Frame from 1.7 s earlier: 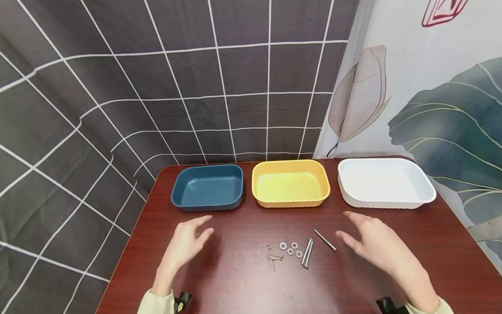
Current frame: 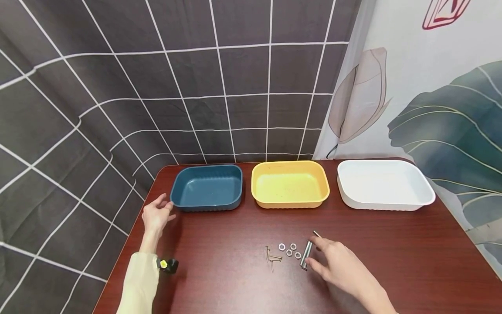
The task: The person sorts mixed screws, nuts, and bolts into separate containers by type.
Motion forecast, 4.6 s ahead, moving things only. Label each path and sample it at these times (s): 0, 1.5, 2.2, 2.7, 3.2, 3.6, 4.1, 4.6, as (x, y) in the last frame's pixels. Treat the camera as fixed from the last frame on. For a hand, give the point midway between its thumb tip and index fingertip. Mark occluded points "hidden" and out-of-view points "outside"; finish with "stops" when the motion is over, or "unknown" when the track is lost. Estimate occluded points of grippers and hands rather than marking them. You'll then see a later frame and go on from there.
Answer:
small thin screw: (272, 266) (272, 266) hidden hidden hidden hidden (263, 246) (243, 213)
right hand: (310, 252) (277, 263) (271, 266) (271, 267) (273, 269) (276, 271) (268, 252) (246, 216)

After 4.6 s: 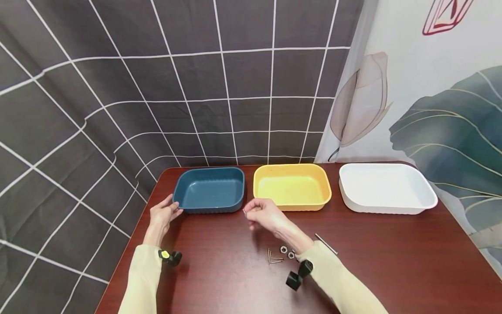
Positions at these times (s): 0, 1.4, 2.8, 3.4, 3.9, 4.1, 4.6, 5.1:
small thin screw: (245, 215) (241, 195) (220, 196) stops
right hand: (248, 218) (243, 190) (282, 257) (283, 263) (283, 268) (283, 269) (283, 268) (281, 259)

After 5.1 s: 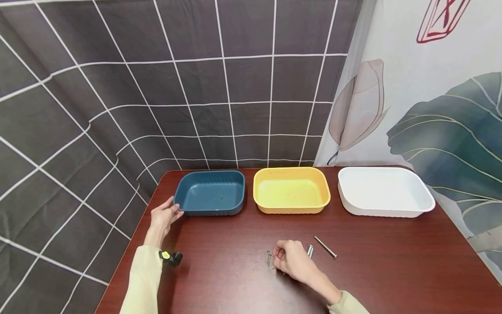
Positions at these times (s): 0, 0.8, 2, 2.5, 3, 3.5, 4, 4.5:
small thin screw: (274, 256) (260, 225) (228, 188) (228, 195) (228, 201) stops
right hand: (280, 261) (267, 233) (231, 193) (227, 188) (252, 207) (271, 234) (272, 248) (270, 254)

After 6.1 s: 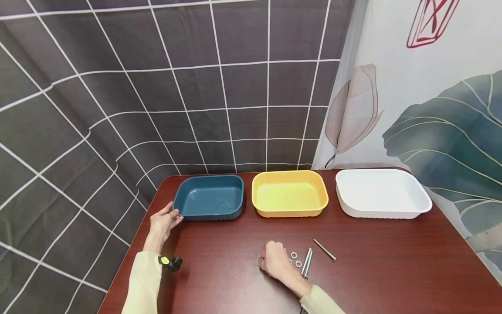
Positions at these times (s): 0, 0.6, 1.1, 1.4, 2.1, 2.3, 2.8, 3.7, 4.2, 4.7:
small thin screw: hidden (265, 246) (261, 233) (253, 219) (232, 198) (228, 198) (230, 209) stops
right hand: (267, 262) (269, 245) (265, 229) (256, 216) (234, 195) (233, 194) (242, 197) (275, 234) (280, 249) (283, 253)

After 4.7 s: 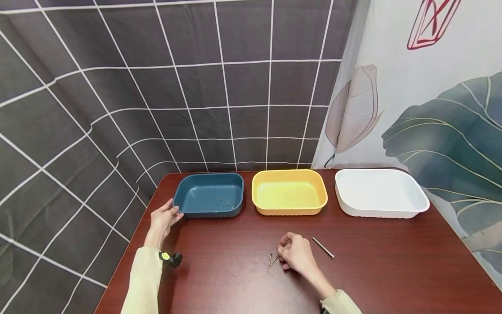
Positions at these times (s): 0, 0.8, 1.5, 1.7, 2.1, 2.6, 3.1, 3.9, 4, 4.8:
small thin screw: (274, 262) (272, 262) (271, 264) (271, 265) (270, 266) (271, 265) (269, 263) (246, 209) (242, 205) (230, 197)
right hand: (283, 250) (279, 250) (278, 253) (277, 258) (277, 261) (278, 265) (280, 263) (250, 215) (246, 210) (233, 193)

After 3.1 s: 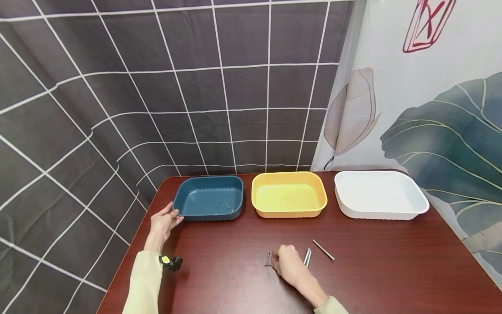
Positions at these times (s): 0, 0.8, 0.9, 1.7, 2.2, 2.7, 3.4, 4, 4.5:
small thin screw: (269, 265) (246, 211) (241, 208) (230, 200) (229, 205) stops
right hand: (280, 266) (250, 218) (245, 213) (233, 195) (262, 212) (273, 240) (274, 250) (271, 253) (270, 257)

